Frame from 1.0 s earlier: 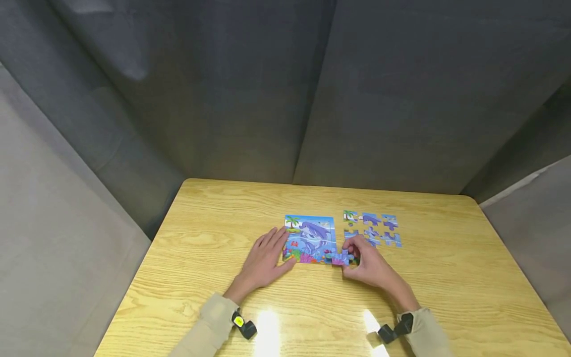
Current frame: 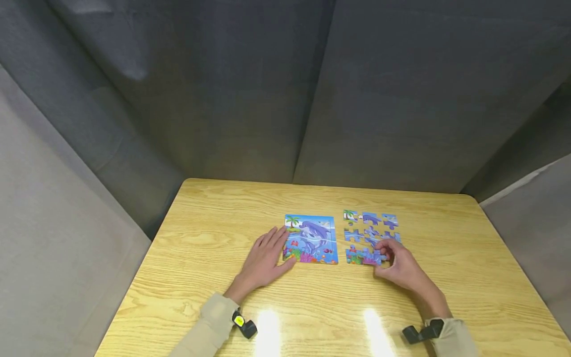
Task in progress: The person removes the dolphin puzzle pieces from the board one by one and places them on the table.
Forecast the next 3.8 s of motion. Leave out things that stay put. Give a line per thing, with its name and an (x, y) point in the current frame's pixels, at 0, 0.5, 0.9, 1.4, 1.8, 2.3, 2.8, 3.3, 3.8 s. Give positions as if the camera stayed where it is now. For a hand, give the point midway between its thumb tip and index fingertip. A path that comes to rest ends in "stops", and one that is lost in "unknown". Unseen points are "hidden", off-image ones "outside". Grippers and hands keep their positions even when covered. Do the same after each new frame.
right hand: (382, 257) (386, 258) (384, 257) (385, 258) (382, 256) (342, 250) (329, 246) (331, 249) (327, 255)

